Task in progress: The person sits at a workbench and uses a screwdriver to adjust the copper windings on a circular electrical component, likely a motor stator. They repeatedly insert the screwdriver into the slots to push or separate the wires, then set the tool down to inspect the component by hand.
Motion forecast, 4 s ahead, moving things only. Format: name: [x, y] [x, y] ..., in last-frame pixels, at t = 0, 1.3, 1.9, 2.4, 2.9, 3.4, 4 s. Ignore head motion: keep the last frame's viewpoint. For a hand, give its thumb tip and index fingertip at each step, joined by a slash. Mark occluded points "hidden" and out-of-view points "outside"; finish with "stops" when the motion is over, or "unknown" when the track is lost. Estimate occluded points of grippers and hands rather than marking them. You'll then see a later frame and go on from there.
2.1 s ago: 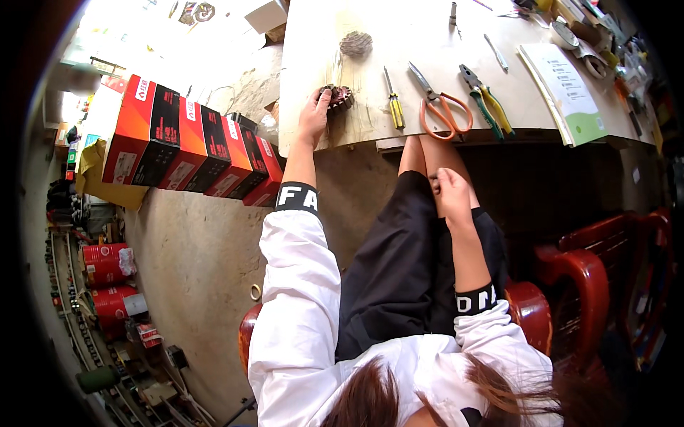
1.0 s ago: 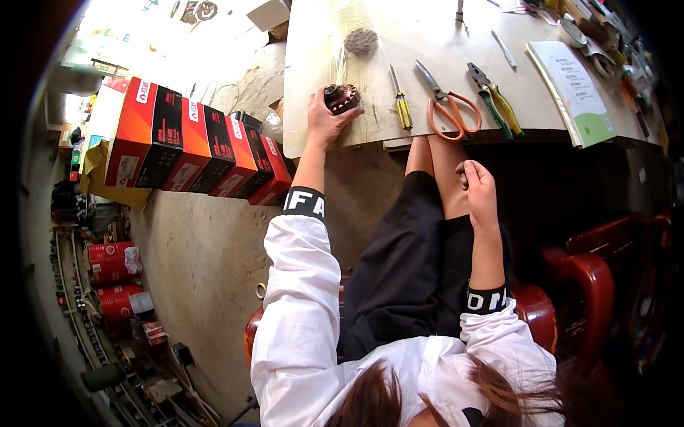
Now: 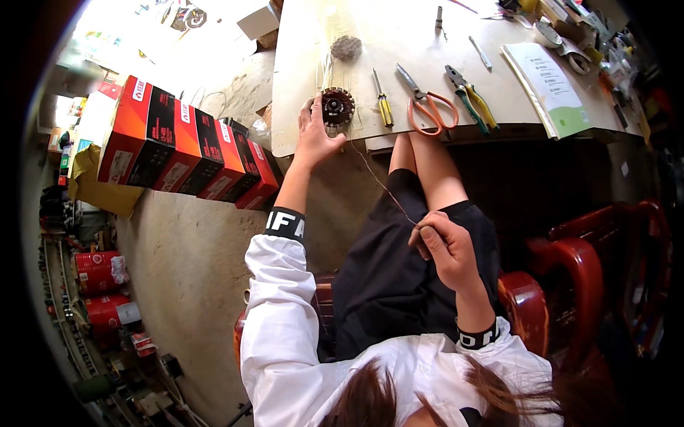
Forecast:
small coil of copper wire: [419, 232] [506, 217] [520, 138] [475, 178] [467, 176] [486, 98] [451, 138]
left hand: [344, 132]/[317, 93] [336, 90]/[318, 89] [336, 105]/[327, 90] [336, 107]/[326, 91] [337, 107]/[330, 92] [338, 110]/[329, 92] [341, 110]/[331, 93]
right hand: [419, 231]/[413, 244] [514, 211]/[506, 210] [515, 144]/[522, 131] [474, 178]/[475, 181] [473, 174]/[465, 173] [481, 109]/[489, 89] [442, 150]/[452, 144]

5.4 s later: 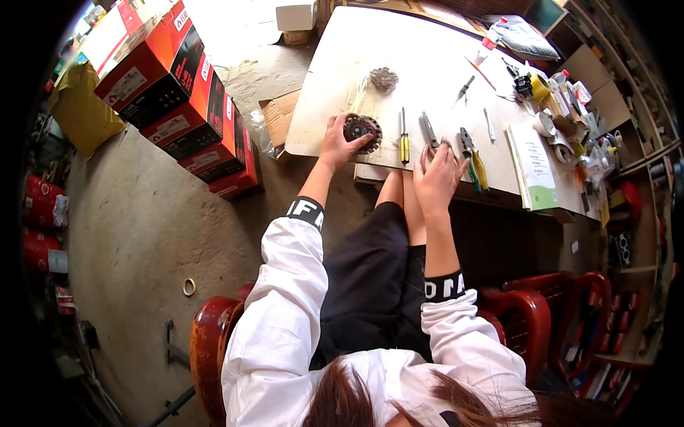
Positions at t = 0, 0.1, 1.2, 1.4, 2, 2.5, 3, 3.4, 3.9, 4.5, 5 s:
round motor stator with copper windings: [361, 133] [363, 133] [355, 143] [339, 141] [275, 261] [285, 268] [276, 246] [266, 235] [263, 231] [258, 232] [274, 247]
small coil of copper wire: [445, 145] [438, 171] [427, 218] [432, 226] [415, 195] [393, 229] [377, 278] [342, 339] [336, 350] [325, 370] [452, 266]
left hand: [371, 137]/[353, 116] [372, 136]/[350, 116] [354, 133]/[359, 131] [330, 130]/[339, 133] [284, 265]/[270, 240] [291, 271]/[291, 251] [287, 250]/[265, 228] [262, 226]/[267, 230] [272, 227]/[247, 217] [253, 218]/[259, 220] [276, 245]/[280, 229]
right hand: [419, 164]/[445, 143] [417, 187]/[436, 167] [434, 207]/[432, 215] [439, 214]/[437, 226] [431, 207]/[423, 190] [382, 244]/[387, 225] [377, 274]/[374, 283] [340, 334]/[342, 340] [331, 345]/[334, 353] [323, 365]/[326, 368] [461, 264]/[454, 253]

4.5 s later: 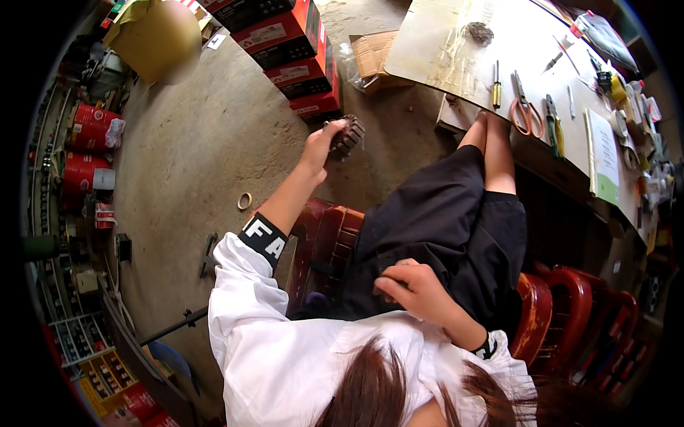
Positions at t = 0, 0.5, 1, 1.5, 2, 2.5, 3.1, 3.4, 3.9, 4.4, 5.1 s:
round motor stator with copper windings: [345, 138] [360, 153] [368, 173] [341, 135] [337, 128] [360, 150] [364, 173] [359, 149] [356, 143] [375, 165] [355, 145]
small coil of copper wire: [384, 288] [530, 206] [503, 153] [451, 241] [402, 289] [548, 192] [520, 157] [482, 188] [484, 225] [499, 131] [427, 230]
left hand: [344, 122]/[347, 128] [364, 149]/[368, 139] [377, 181]/[377, 159] [353, 133]/[331, 121] [332, 115]/[334, 120] [363, 145]/[371, 138] [371, 180]/[371, 161] [361, 146]/[367, 137] [364, 140]/[361, 129] [383, 173]/[373, 148] [367, 148]/[345, 133]
right hand: [383, 281]/[385, 287] [539, 207]/[535, 193] [487, 171]/[502, 152] [450, 244]/[450, 245] [402, 287]/[403, 288] [559, 201]/[563, 181] [509, 175]/[517, 156] [476, 196]/[478, 184] [496, 230]/[483, 218] [476, 147]/[496, 123] [426, 234]/[423, 231]

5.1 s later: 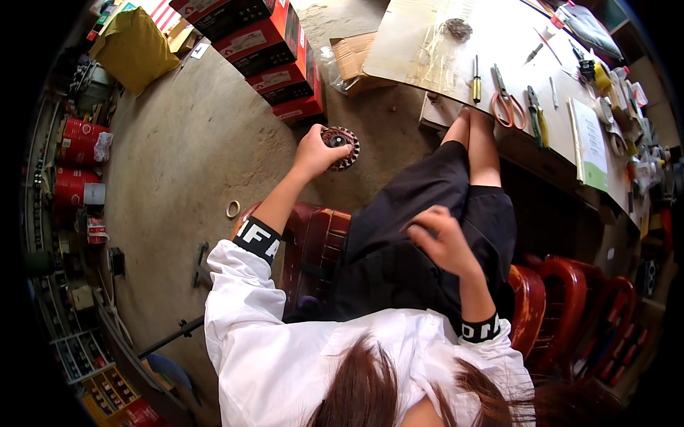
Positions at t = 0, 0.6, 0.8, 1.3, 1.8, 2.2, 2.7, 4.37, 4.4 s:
round motor stator with copper windings: [339, 147] [335, 139] [337, 142] [362, 168] [346, 149] [347, 149] [341, 142] stops
small coil of copper wire: [413, 227] [381, 274] [462, 236] [503, 132] [451, 209] [380, 274] [351, 281] [450, 218] [436, 230]
left hand: [350, 149]/[328, 135] [334, 127]/[338, 132] [340, 132]/[345, 134] [369, 172]/[369, 153] [356, 150]/[339, 136] [358, 151]/[337, 135] [341, 131]/[342, 134] [357, 142]/[339, 129] [356, 142]/[337, 128]
right hand: [411, 231]/[409, 229] [384, 265]/[379, 274] [473, 231]/[463, 233] [495, 148]/[499, 127] [451, 208]/[452, 212] [377, 284]/[381, 281] [345, 293]/[353, 289] [446, 222]/[449, 221] [438, 230]/[440, 229]

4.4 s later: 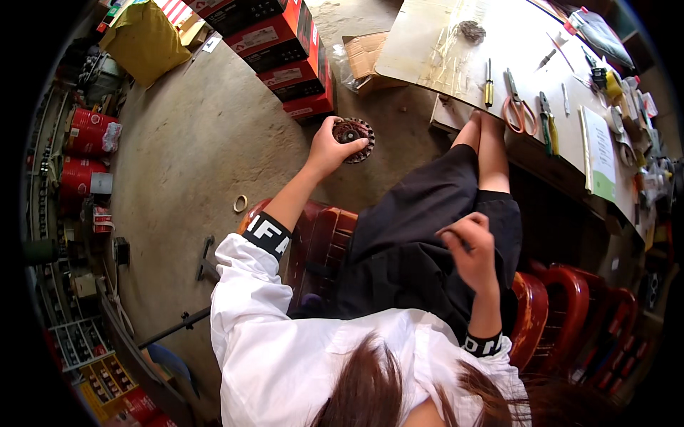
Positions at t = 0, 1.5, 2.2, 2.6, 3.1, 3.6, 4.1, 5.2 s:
round motor stator with copper windings: [353, 140] [377, 179] [382, 170] [401, 190] [418, 180] [411, 169] [427, 182] [411, 171]
small coil of copper wire: [444, 234] [469, 154] [403, 230] [432, 204] [472, 164] [438, 166] [444, 184] [426, 170]
left hand: [367, 141]/[349, 126] [388, 183]/[374, 165] [390, 178]/[373, 153] [405, 188]/[404, 177] [420, 179]/[414, 164] [413, 169]/[394, 150] [421, 173]/[417, 168] [403, 165]/[395, 159]
right hand: [445, 234]/[448, 233] [446, 176]/[461, 142] [399, 238]/[394, 235] [439, 211]/[424, 202] [477, 174]/[471, 151] [435, 188]/[438, 172] [445, 192]/[447, 191] [428, 187]/[428, 188]

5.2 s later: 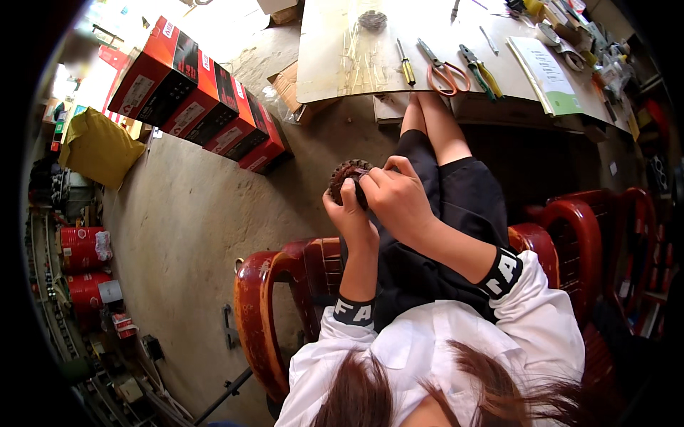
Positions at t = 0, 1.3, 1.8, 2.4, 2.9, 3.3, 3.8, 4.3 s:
round motor stator with copper windings: [352, 184] [333, 182] [367, 219] [358, 125] [367, 63] [372, 56] stops
small coil of copper wire: [364, 177] [349, 181] [397, 59] [426, 150] [449, 140] [450, 140] [449, 158] [467, 170]
left hand: [346, 180]/[340, 178] [331, 182]/[326, 180] [361, 213]/[360, 200] [354, 120]/[348, 115] [371, 60]/[352, 56] [371, 61]/[345, 52] [450, 182]/[450, 170] [420, 223]/[419, 194]
right hand: [373, 191]/[374, 192] [354, 195]/[355, 196] [404, 81]/[402, 73] [421, 157]/[416, 149] [447, 145]/[438, 138] [456, 145]/[447, 134] [458, 166]/[449, 150] [474, 182]/[465, 164]

